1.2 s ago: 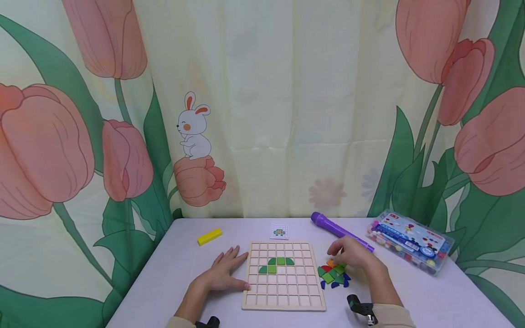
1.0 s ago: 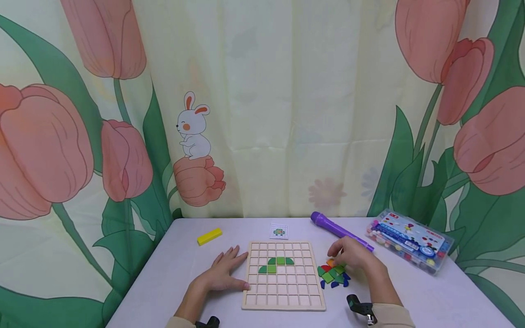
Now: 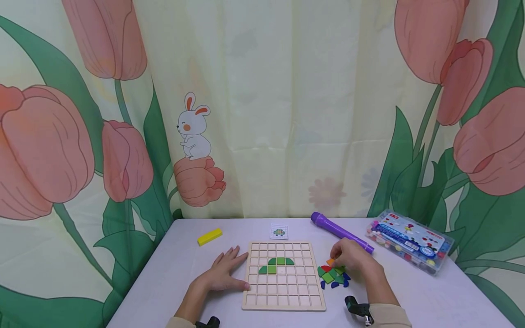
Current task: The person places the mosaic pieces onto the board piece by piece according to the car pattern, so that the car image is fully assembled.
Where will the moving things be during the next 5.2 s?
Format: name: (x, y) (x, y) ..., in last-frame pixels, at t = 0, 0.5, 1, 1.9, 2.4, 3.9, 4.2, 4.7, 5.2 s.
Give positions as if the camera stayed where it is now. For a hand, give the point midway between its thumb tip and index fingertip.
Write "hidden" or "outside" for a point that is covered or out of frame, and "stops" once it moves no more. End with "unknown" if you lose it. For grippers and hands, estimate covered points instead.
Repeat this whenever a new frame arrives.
orange square mosaic tile: (331, 262) (327, 258) (313, 251) (292, 253) (283, 260) (281, 268) stops
right hand: (334, 264) (330, 258) (316, 252) (295, 256) (286, 264) (283, 273) (283, 273) (292, 259) (306, 253)

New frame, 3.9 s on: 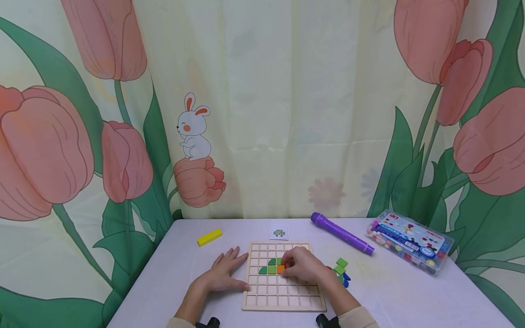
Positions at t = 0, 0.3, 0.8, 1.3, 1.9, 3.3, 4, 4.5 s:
right hand: (283, 273) (283, 273) (292, 260) (306, 253) (323, 262) (329, 269) (329, 269) (325, 267)

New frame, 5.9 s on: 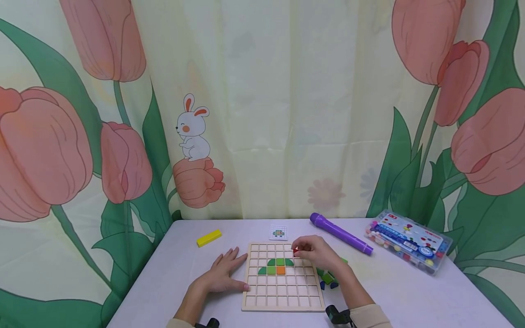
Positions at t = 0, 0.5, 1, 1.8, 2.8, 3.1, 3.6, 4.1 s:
red quarter-circle mosaic tile: (295, 252) (291, 261) (290, 268) stops
right hand: (296, 253) (293, 262) (289, 268) (288, 273) (288, 273) (291, 270) (301, 260) (310, 259)

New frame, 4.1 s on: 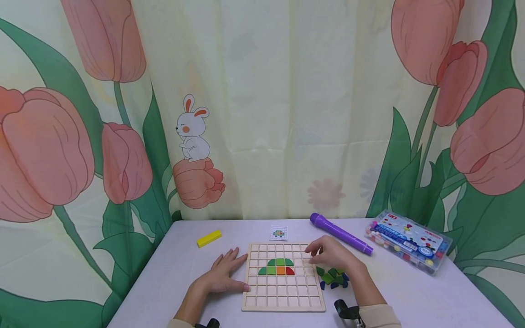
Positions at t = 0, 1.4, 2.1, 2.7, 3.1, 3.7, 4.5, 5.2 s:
green quarter-circle mosaic tile: (320, 272) (319, 268) (318, 266) (312, 255) (303, 256) (298, 264) (299, 269) (300, 270)
right hand: (310, 259) (321, 271) (320, 269) (311, 255) (306, 256) (302, 266) (301, 270) (304, 272)

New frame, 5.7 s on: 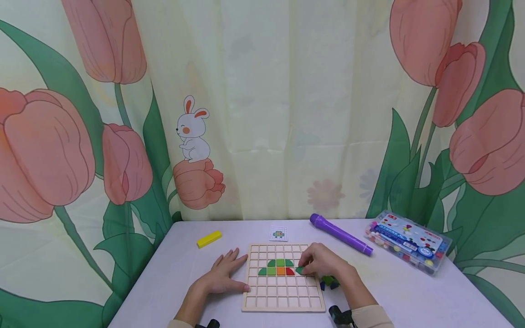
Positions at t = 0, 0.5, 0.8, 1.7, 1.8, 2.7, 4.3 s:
right hand: (303, 273) (302, 274) (302, 275) (309, 262) (313, 260) (333, 268) (328, 270)

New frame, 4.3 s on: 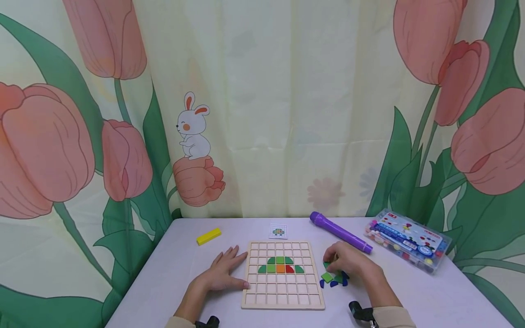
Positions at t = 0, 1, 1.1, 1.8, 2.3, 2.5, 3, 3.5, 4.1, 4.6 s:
green quarter-circle mosaic tile: (326, 265) (320, 259) (318, 254) (307, 248) (290, 252) (282, 254) (270, 257) (262, 269) (262, 277) (263, 278)
right hand: (328, 268) (323, 259) (321, 256) (308, 251) (291, 253) (282, 255) (270, 258) (264, 268) (261, 277) (261, 277)

